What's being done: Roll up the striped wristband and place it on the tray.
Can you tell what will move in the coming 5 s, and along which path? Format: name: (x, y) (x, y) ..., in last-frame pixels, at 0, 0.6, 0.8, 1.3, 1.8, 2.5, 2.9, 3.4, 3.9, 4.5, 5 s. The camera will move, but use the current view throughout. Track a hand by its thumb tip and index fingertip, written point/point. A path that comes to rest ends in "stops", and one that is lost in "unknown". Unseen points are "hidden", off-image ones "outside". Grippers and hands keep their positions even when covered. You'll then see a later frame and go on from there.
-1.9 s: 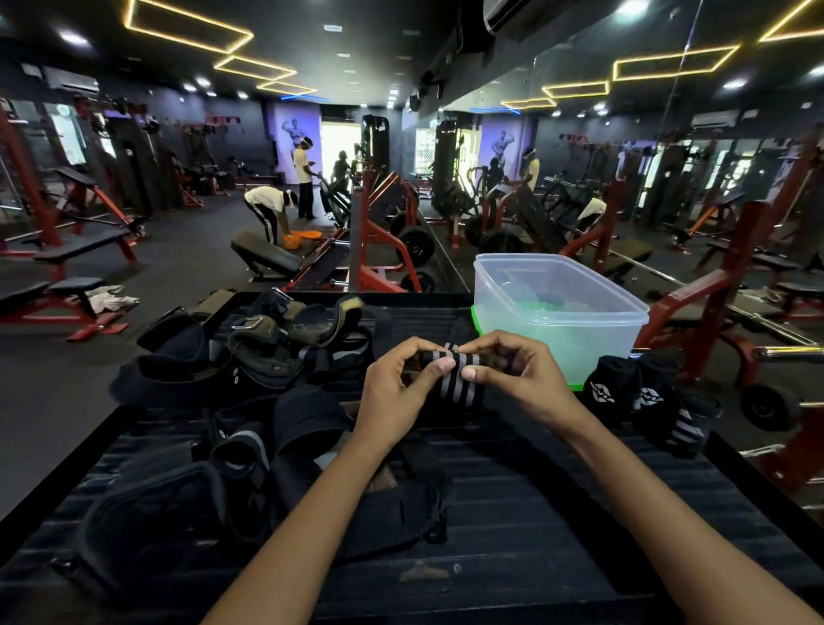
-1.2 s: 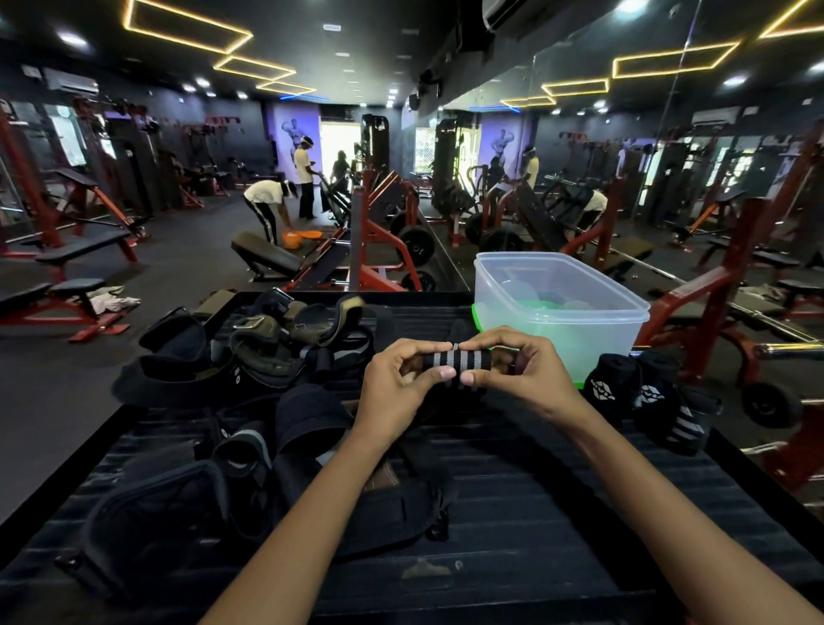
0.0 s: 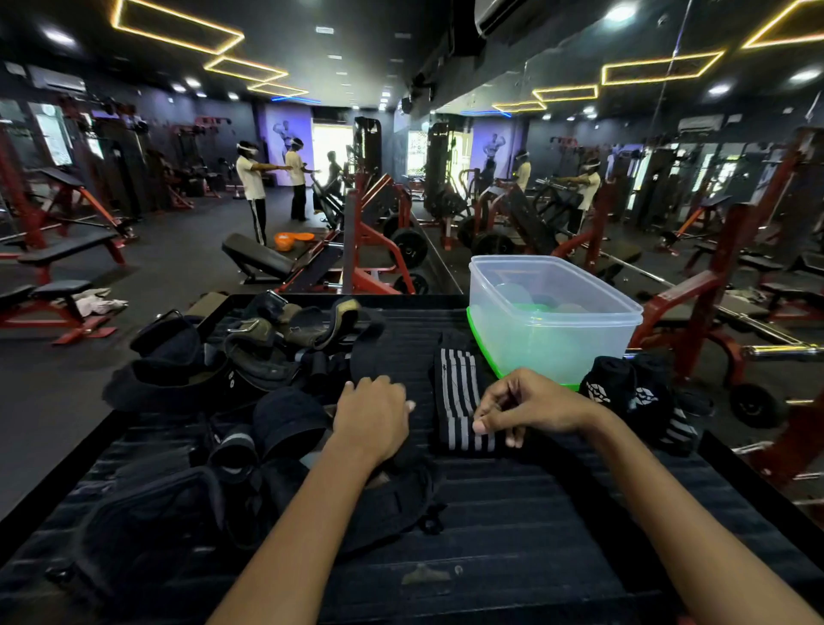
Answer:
black wristband with grey stripes: (465, 406) (463, 386) (456, 382) (454, 388) (454, 383) (457, 381) (461, 389) (466, 429) (442, 388) (447, 388) (446, 375)
left hand: (413, 394)/(397, 395) (461, 384)/(460, 371) (454, 370)/(454, 362) (444, 370)/(446, 363) (448, 361)/(445, 354) (452, 383)/(455, 358) (457, 399)/(459, 377) (467, 440)/(470, 419) (441, 389)/(440, 372) (446, 379)/(443, 362) (443, 376)/(440, 353)
right hand: (474, 432)/(476, 429) (474, 382)/(464, 380) (487, 383)/(462, 368) (481, 380)/(465, 369) (457, 374)/(458, 355) (464, 385)/(468, 365) (477, 359)/(471, 364) (453, 394)/(461, 367) (449, 401)/(447, 372) (453, 383)/(454, 362) (456, 373)/(459, 347)

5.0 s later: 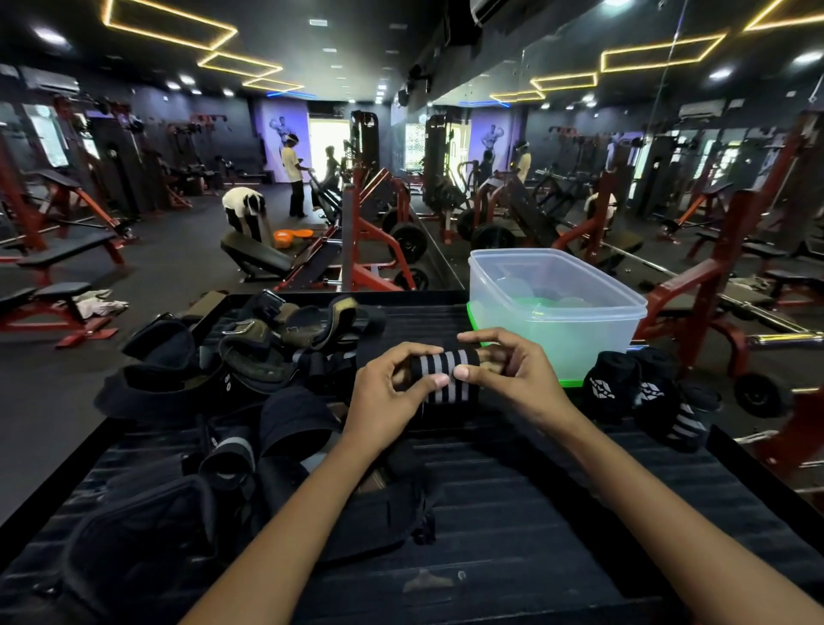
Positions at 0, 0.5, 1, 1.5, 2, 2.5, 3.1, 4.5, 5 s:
right hand: (456, 373)/(459, 346) (451, 373)/(455, 350) (453, 372)/(452, 349) (458, 367)/(458, 345) (454, 374)/(454, 348) (457, 379)/(455, 353) (482, 362)/(461, 352) (455, 382)/(451, 346) (458, 386)/(453, 350)

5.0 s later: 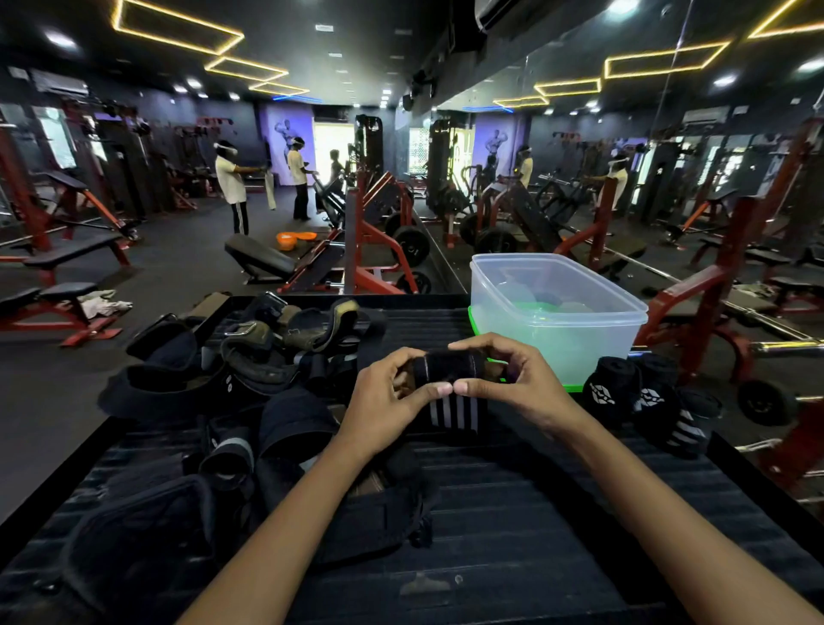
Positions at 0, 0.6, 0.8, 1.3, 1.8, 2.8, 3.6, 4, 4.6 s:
left hand: (446, 385)/(439, 361) (450, 402)/(445, 348) (445, 394)/(443, 352) (450, 390)/(445, 349) (451, 397)/(444, 347) (448, 398)/(445, 353) (446, 395)/(443, 374) (444, 387)/(448, 377) (455, 401)/(454, 398)
right hand: (457, 390)/(452, 353) (456, 390)/(452, 355) (452, 397)/(448, 352) (457, 388)/(453, 354) (458, 386)/(457, 352) (458, 403)/(451, 355) (454, 406)/(448, 353) (474, 392)/(456, 347) (468, 373)/(470, 367)

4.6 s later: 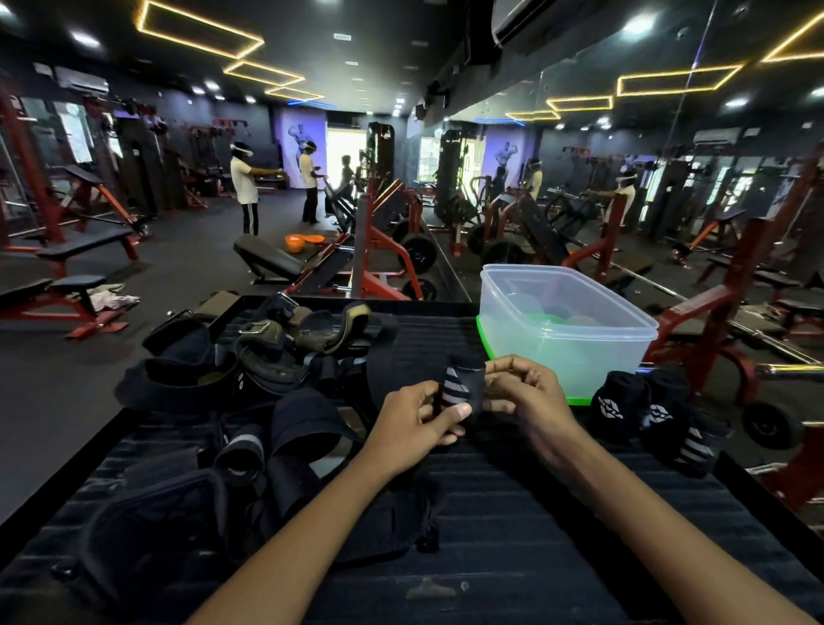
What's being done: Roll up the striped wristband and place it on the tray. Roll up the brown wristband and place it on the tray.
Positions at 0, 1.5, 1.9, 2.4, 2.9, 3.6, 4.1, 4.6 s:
black wristband with grey stripes: (462, 388) (651, 432) (664, 431) (656, 428) stops
brown wristband with metal buckle: (331, 329) (331, 329) (331, 329) (331, 329) (331, 329) (331, 329) (348, 338) (419, 359)
black wrap with a grey strip: (393, 365) (393, 365) (393, 365) (393, 365) (393, 365) (393, 365) (412, 373) (367, 346)
left hand: (465, 408)/(464, 405) (475, 447)/(472, 419) (473, 447)/(472, 420) (472, 446)/(470, 417) (444, 424)/(440, 397) (409, 416)/(402, 390) (453, 412)/(470, 412) (411, 372)/(399, 357)
right hand: (478, 381)/(481, 375) (624, 438)/(670, 420) (628, 435)/(678, 415) (605, 425)/(648, 397) (447, 406)/(450, 373) (433, 416)/(432, 396) (445, 373)/(438, 367) (500, 362)/(507, 372)

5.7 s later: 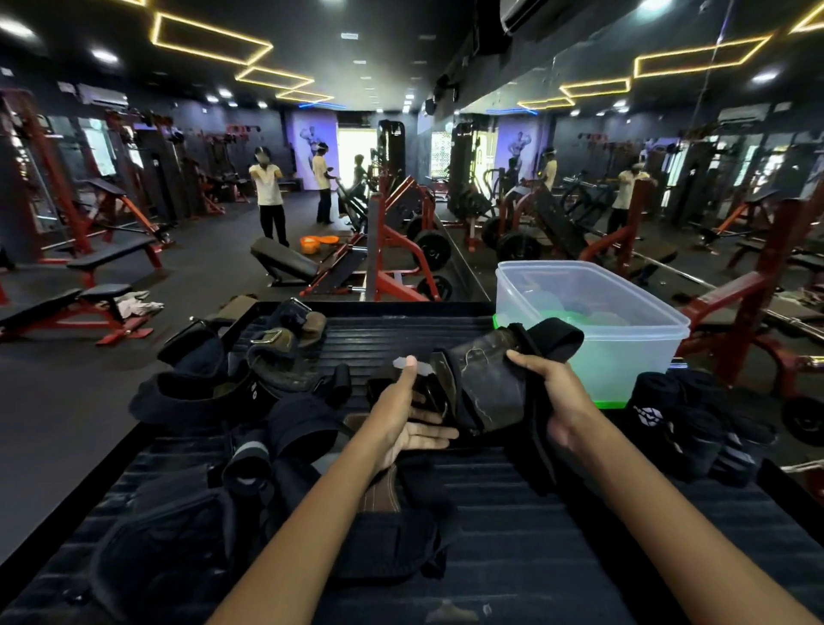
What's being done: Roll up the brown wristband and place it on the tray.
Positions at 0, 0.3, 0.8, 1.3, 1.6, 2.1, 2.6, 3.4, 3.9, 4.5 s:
brown wristband with metal buckle: (487, 383) (487, 397) (501, 463) (502, 458) (504, 457) (475, 427) (475, 424) (463, 411) (452, 402) (443, 405)
black wrap with a grey strip: (406, 387) (415, 382) (426, 367) (338, 337) (391, 374) (400, 375) (367, 363) stops
left hand: (419, 365)/(436, 399) (434, 383)/(433, 392) (404, 379)/(397, 374) (338, 349)/(306, 339) (382, 367)/(355, 334) (409, 372)/(380, 353) (428, 415)/(460, 393) (428, 366)/(433, 383) (443, 367)/(447, 360) (428, 378)/(422, 372)
right hand: (503, 360)/(489, 361) (504, 365)/(489, 368) (495, 428)/(479, 413) (495, 415)/(492, 400) (495, 414)/(494, 401) (490, 395)/(490, 378) (494, 395)/(499, 386) (477, 383)/(476, 387) (485, 395)/(450, 376) (474, 372)/(495, 370)

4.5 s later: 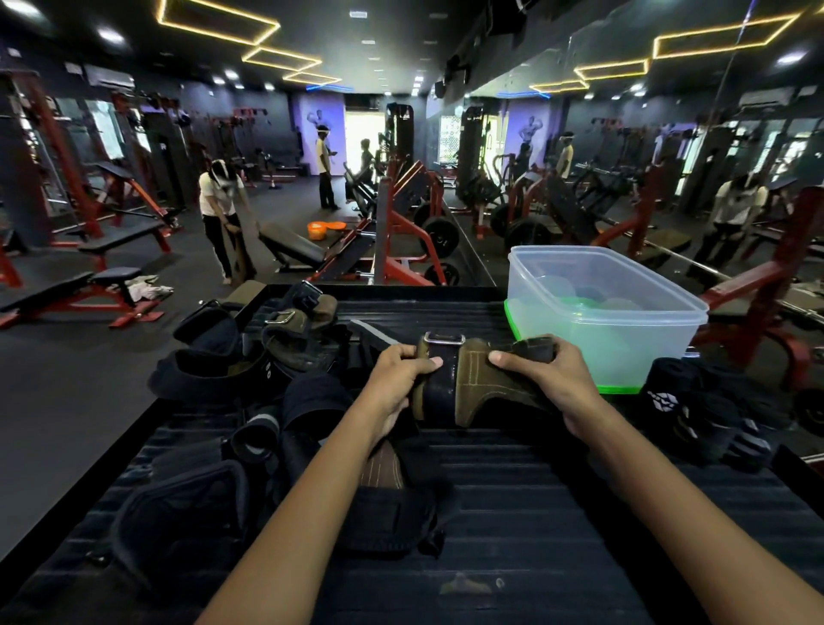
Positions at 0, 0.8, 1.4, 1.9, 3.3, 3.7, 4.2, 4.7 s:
brown wristband with metal buckle: (466, 380) (465, 399) (473, 427) stops
brown wristband with metal buckle: (300, 343) (300, 343) (300, 343) (300, 343) (402, 342) (453, 347) (442, 359) (467, 346)
black wrap with a grey strip: (377, 343) (364, 335) (357, 323) stops
left hand: (441, 360)/(435, 354) (411, 368)/(416, 354) (365, 358)/(351, 336) (272, 382)/(239, 343) (385, 317)/(384, 304) (436, 326)/(404, 344) (437, 353)/(426, 305) (428, 353)/(412, 324)
right hand: (488, 355)/(508, 353) (486, 394)/(517, 385) (369, 366)/(367, 331) (338, 368)/(328, 331) (403, 318)/(396, 303) (458, 301)/(457, 319) (449, 312)/(444, 292) (492, 319)/(489, 285)

